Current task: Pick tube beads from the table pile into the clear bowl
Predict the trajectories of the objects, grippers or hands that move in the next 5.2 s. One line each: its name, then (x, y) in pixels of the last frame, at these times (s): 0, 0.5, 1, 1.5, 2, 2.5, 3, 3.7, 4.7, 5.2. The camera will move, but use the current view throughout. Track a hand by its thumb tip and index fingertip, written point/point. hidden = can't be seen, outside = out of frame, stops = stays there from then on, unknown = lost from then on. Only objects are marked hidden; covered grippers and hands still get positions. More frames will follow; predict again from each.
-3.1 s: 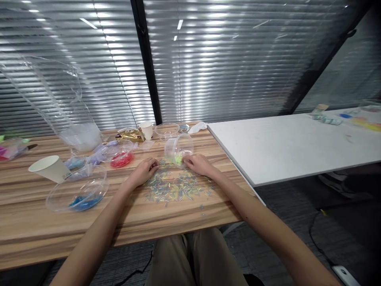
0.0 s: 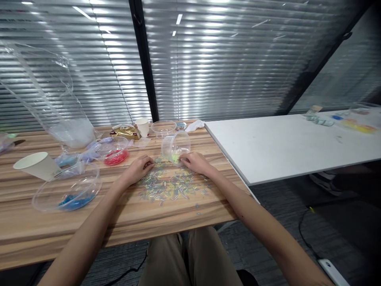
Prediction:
left hand: (154, 164)/(153, 166) (154, 165)/(153, 167) (155, 166)/(156, 169) (158, 168)/(159, 170) (164, 167)/(165, 169) (166, 168)/(166, 171) (168, 171)/(168, 174) (167, 169)/(166, 173) stops
right hand: (184, 160)/(180, 160) (186, 160)/(183, 162) (185, 162)/(184, 164) (183, 162)/(181, 164) (171, 170)/(171, 168) (169, 172)/(170, 171) (167, 175)/(170, 173) (169, 172)/(172, 174) (165, 175)/(171, 176) (166, 174)/(168, 175)

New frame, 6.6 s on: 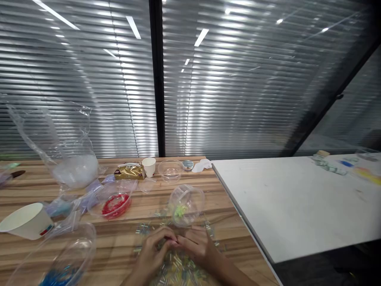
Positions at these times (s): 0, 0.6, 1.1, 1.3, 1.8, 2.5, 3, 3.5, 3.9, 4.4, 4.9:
left hand: (176, 238)/(175, 245) (176, 239)/(177, 246) (180, 240)/(176, 240) (181, 243)/(177, 241) (181, 241)/(177, 239) (174, 232)/(172, 236) (175, 233)/(172, 234) (172, 233)/(168, 236) (173, 244)/(170, 245) (171, 227)/(171, 229) (170, 233)/(170, 235)
right hand: (179, 243)/(176, 241) (179, 244)/(175, 243) (177, 244)/(174, 244) (176, 246)/(174, 245) (176, 247)/(173, 244) (175, 242)/(172, 244) (177, 242)/(175, 243) (177, 253)/(177, 251) (179, 264)/(178, 257) (178, 255)/(180, 253) (183, 236)/(178, 240)

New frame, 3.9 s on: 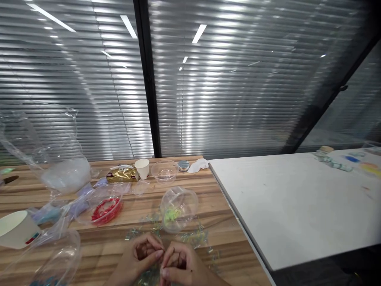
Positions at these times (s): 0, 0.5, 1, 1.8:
left hand: (161, 253)/(159, 254) (159, 235)/(161, 236) (159, 241)/(159, 242) (158, 247)/(164, 248)
right hand: (163, 278)/(164, 268) (164, 267)/(167, 264) (172, 244)/(168, 248) (165, 249)/(163, 249)

